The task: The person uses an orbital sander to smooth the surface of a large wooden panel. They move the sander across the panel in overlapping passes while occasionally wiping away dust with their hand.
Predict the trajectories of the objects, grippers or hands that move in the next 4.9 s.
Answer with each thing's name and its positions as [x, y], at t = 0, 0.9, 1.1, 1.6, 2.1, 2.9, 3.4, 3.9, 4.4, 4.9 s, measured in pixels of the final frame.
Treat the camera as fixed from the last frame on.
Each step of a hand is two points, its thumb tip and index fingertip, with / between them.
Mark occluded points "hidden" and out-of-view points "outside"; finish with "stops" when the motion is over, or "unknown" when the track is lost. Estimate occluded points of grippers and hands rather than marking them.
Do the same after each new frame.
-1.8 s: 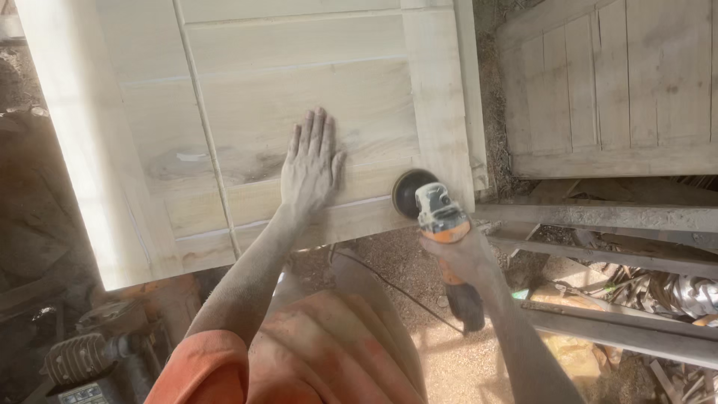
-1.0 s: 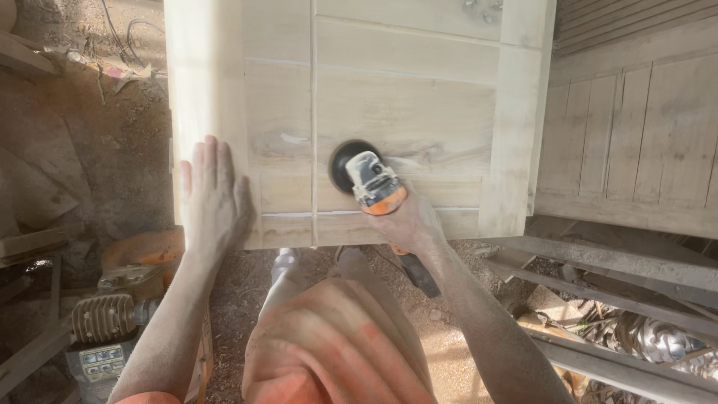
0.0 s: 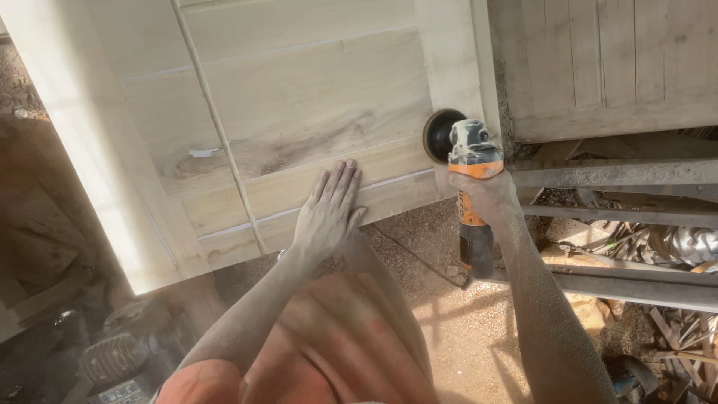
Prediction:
orange and black electric disc sander: [475, 166] [467, 169] [458, 168] [470, 168] [464, 159] [462, 166] [454, 157] [420, 93] [272, 126] [450, 91]
left hand: [362, 209]/[353, 168] [374, 173]/[361, 134] [371, 187]/[359, 149] [369, 147]/[350, 109] [374, 183]/[355, 146] [344, 98]/[318, 58] [359, 121]/[341, 82] [368, 174]/[352, 136] [276, 196]/[240, 167] [325, 143]/[291, 109]
right hand: [451, 183]/[460, 176] [445, 186]/[453, 175] [435, 186]/[444, 175] [446, 182]/[452, 175] [437, 174]/[447, 166] [437, 182]/[443, 174] [428, 175]/[437, 168] [397, 116]/[405, 106] [264, 154]/[299, 123] [431, 116]/[442, 104]

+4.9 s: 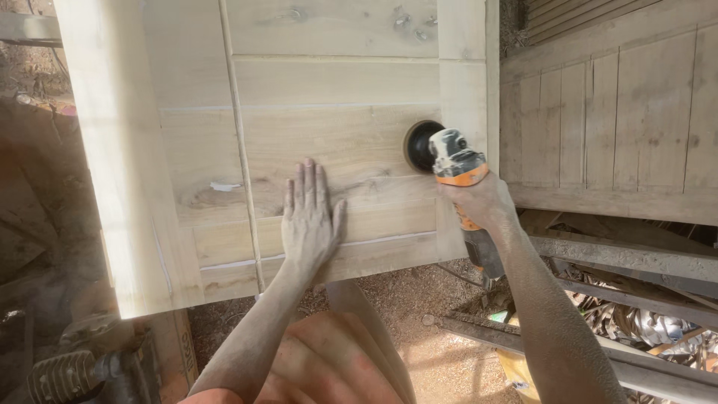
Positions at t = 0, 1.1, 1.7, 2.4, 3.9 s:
orange and black electric disc sander: [461, 172] [402, 176] [407, 167] [430, 170] [172, 285]
left hand: [342, 201]/[315, 166] [304, 240]/[279, 203] [381, 253]/[373, 213] [324, 223]/[303, 183] [132, 302]/[186, 287]
right hand: [442, 191]/[452, 180] [383, 196]/[402, 176] [387, 189]/[397, 180] [412, 192]/[427, 178] [166, 328]/[199, 283]

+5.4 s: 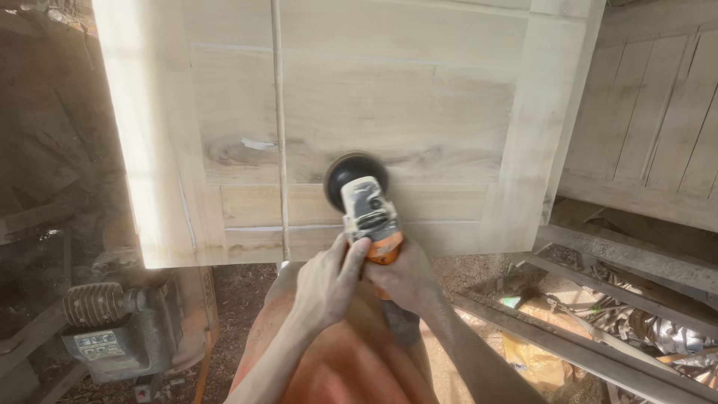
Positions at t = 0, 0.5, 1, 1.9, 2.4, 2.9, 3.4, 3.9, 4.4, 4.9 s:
orange and black electric disc sander: [376, 233] [335, 227] [471, 227] [505, 270] [511, 223] [354, 207] [405, 215] [525, 208] [322, 200] [490, 199]
left hand: [362, 240]/[356, 242] [318, 242]/[329, 242] [469, 235]/[450, 234] [427, 134]/[420, 86] [413, 217]/[410, 175] [220, 185]/[189, 145] [158, 148]/[102, 120] [158, 139]/[105, 115] [150, 140]/[97, 113] [238, 156]/[197, 113]
right hand: [361, 264]/[365, 248] [323, 263]/[350, 230] [453, 253]/[463, 234] [480, 279]/[484, 266] [483, 238]/[489, 227] [337, 227]/[375, 203] [379, 231]/[417, 208] [495, 215]/[502, 212] [312, 221]/[353, 201] [466, 214]/[493, 214]

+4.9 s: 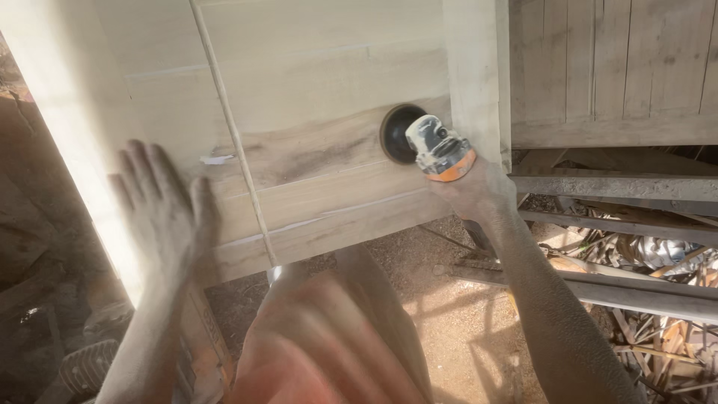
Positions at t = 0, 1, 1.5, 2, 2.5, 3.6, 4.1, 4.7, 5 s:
orange and black electric disc sander: [447, 159] [491, 173] [402, 183] [263, 162] [497, 157] [494, 159] [460, 116] [366, 225] [347, 71]
left hand: [197, 176]/[146, 146] [406, 189]/[393, 149] [297, 195]/[275, 155] [85, 173]/[24, 158] [300, 192]/[266, 155] [382, 124]/[363, 84] [374, 166]/[354, 128] [370, 236]/[372, 228] [346, 67]/[352, 95]
right hand: [429, 179]/[454, 172] [473, 194]/[478, 181] [382, 210]/[395, 179] [260, 189]/[302, 161] [472, 176]/[482, 166] [468, 176]/[479, 170] [433, 142]/[443, 133] [382, 251]/[378, 204] [338, 103]/[347, 101]

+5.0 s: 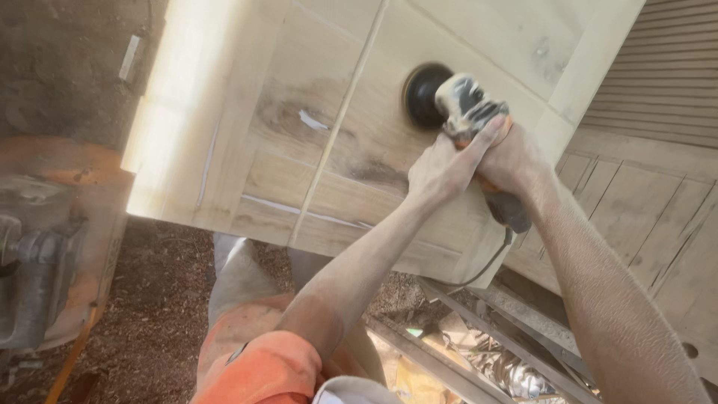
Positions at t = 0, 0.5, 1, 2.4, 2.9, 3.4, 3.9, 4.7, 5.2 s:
orange and black electric disc sander: [477, 126] [477, 238] [492, 274] [326, 265] [379, 299] [496, 313] [275, 264] [479, 288] [414, 277]
left hand: [494, 126]/[452, 142] [495, 252]/[478, 273] [508, 292]/[492, 302] [329, 285]/[335, 283] [381, 313]/[369, 320] [518, 331]/[477, 329] [262, 276]/[273, 265] [502, 297]/[456, 298] [422, 288]/[396, 289]
right hand: [454, 144]/[456, 146] [481, 258]/[490, 229] [501, 302]/[503, 264] [324, 290]/[354, 261] [364, 315]/[396, 293] [472, 329]/[475, 326] [254, 305]/[278, 264] [461, 294]/[458, 286] [395, 298]/[420, 269]

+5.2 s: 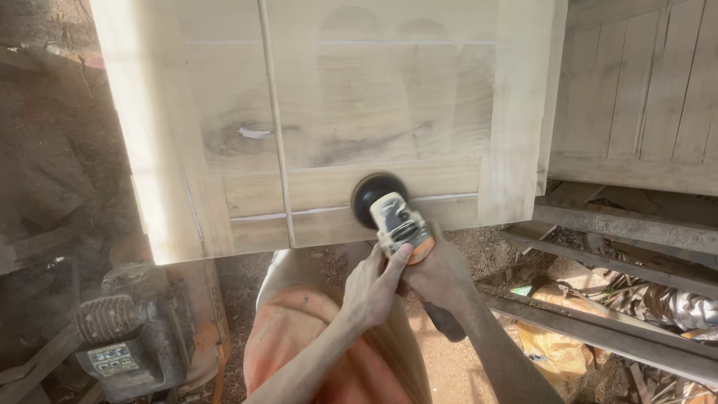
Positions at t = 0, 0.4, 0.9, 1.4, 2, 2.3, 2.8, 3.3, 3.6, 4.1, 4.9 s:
orange and black electric disc sander: [406, 238] [361, 148] [403, 249] [453, 208] [535, 103] [536, 228] [520, 146] [527, 68] [480, 222] [428, 204] [361, 177]
left hand: [405, 246]/[397, 256] [341, 266]/[327, 234] [234, 164]/[206, 127] [240, 162]/[209, 127] [244, 162]/[210, 129] [250, 159]/[214, 123] [242, 146]/[205, 108] [242, 161]/[209, 123] [244, 170]/[211, 132] [228, 164]/[210, 128] [157, 158]/[113, 145]
right hand: [392, 265]/[417, 228] [364, 169]/[372, 135] [412, 269]/[410, 236] [436, 224]/[450, 198] [512, 131]/[530, 112] [540, 236]/[533, 202] [511, 163]/[532, 135] [499, 101]/[525, 90] [484, 242]/[484, 209] [434, 226]/[441, 192] [366, 196]/[382, 160]

